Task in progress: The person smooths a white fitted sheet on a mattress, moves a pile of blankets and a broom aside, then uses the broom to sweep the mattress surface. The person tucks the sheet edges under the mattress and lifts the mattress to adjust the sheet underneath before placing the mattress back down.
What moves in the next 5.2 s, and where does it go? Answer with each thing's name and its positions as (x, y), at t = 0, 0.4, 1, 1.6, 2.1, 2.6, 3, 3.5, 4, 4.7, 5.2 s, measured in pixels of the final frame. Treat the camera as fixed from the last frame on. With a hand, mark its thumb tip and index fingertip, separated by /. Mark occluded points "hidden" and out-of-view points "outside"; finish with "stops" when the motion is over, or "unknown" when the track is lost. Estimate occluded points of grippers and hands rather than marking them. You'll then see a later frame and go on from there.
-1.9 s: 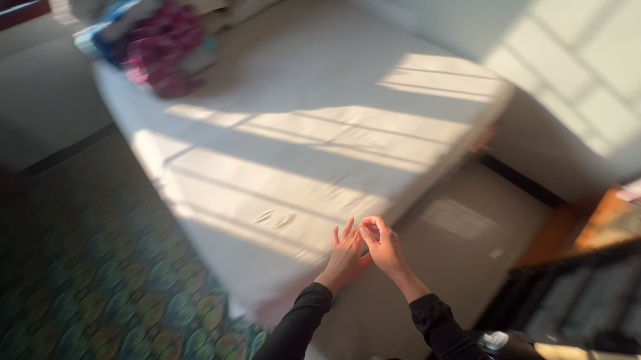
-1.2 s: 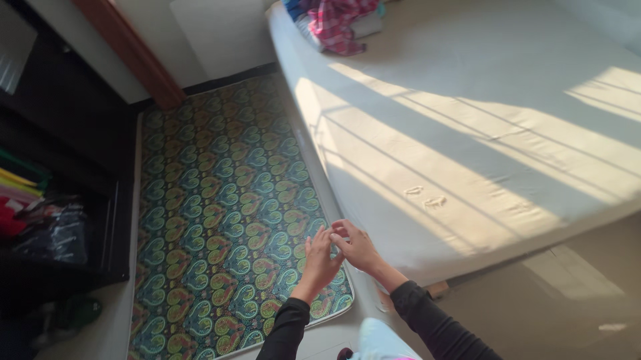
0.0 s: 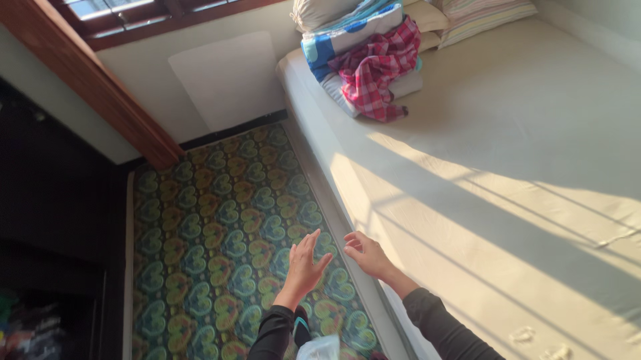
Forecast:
blue, turquoise and gray quilt: (349, 36) (349, 36) (349, 36) (349, 36) (353, 15) (361, 23) (358, 24) outside (377, 2) (351, 122) (344, 240)
pink plaid cloth: (379, 70) (379, 70) (379, 70) (379, 70) (366, 95) (368, 118) (400, 136) (411, 127) hidden hidden (427, 126)
left hand: (331, 256)/(318, 230) (285, 187)/(276, 164) (306, 107)/(296, 83) (344, 59)/(331, 31) (347, 66)/(337, 31) (349, 64)/(340, 39) (348, 55)/(345, 49) outside outside (337, 51)/(349, 46) (342, 134)/(353, 127)
right hand: (347, 248)/(347, 239) (309, 192)/(312, 187) (330, 133)/(335, 132) (359, 81)/(374, 84) (366, 85)/(397, 80) (380, 109)/(387, 111) (434, 153)/(435, 165) (406, 133)/(422, 153) (458, 116)/(460, 129) (340, 263)/(375, 283) outside

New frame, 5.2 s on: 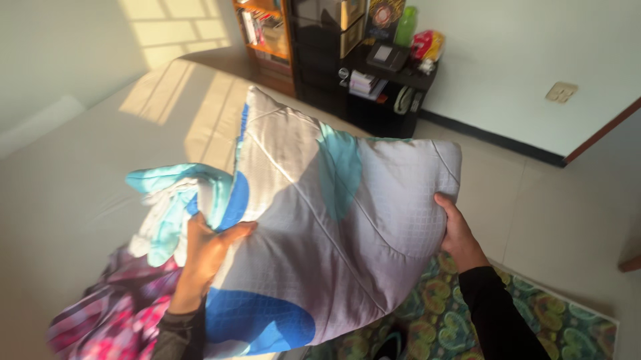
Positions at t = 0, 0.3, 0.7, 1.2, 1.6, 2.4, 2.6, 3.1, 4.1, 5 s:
blue, turquoise and gray quilt: (320, 225) (372, 190) (394, 133) (387, 72) (372, 57) (317, 58) (301, 57) (266, 56) (179, 67) (187, 90)
left hand: (248, 224)/(238, 220) (325, 186)/(316, 175) (354, 126)/(348, 119) (358, 72)/(351, 68) (350, 54)/(341, 55) (303, 61)/(293, 71) (290, 58)/(282, 68) (258, 51)/(249, 58) (162, 69)/(150, 76) (185, 98)/(180, 123)
right hand: (437, 196)/(425, 191) (473, 167)/(459, 166) (470, 120)/(457, 126) (436, 69)/(430, 77) (405, 51)/(399, 61) (327, 42)/(321, 51) (305, 43)/(301, 52) (263, 43)/(260, 52) (192, 58)/(187, 60) (219, 98)/(215, 99)

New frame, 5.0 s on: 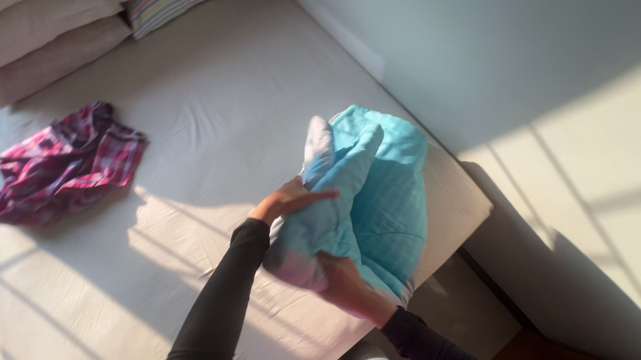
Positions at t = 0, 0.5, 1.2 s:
blue, turquoise and gray quilt: (356, 205) (333, 225) (346, 225)
left hand: (334, 198)/(299, 182) (240, 270)/(236, 259) (261, 284)/(257, 286)
right hand: (310, 281)/(310, 269) (280, 340)/(262, 324) (426, 224)/(433, 225)

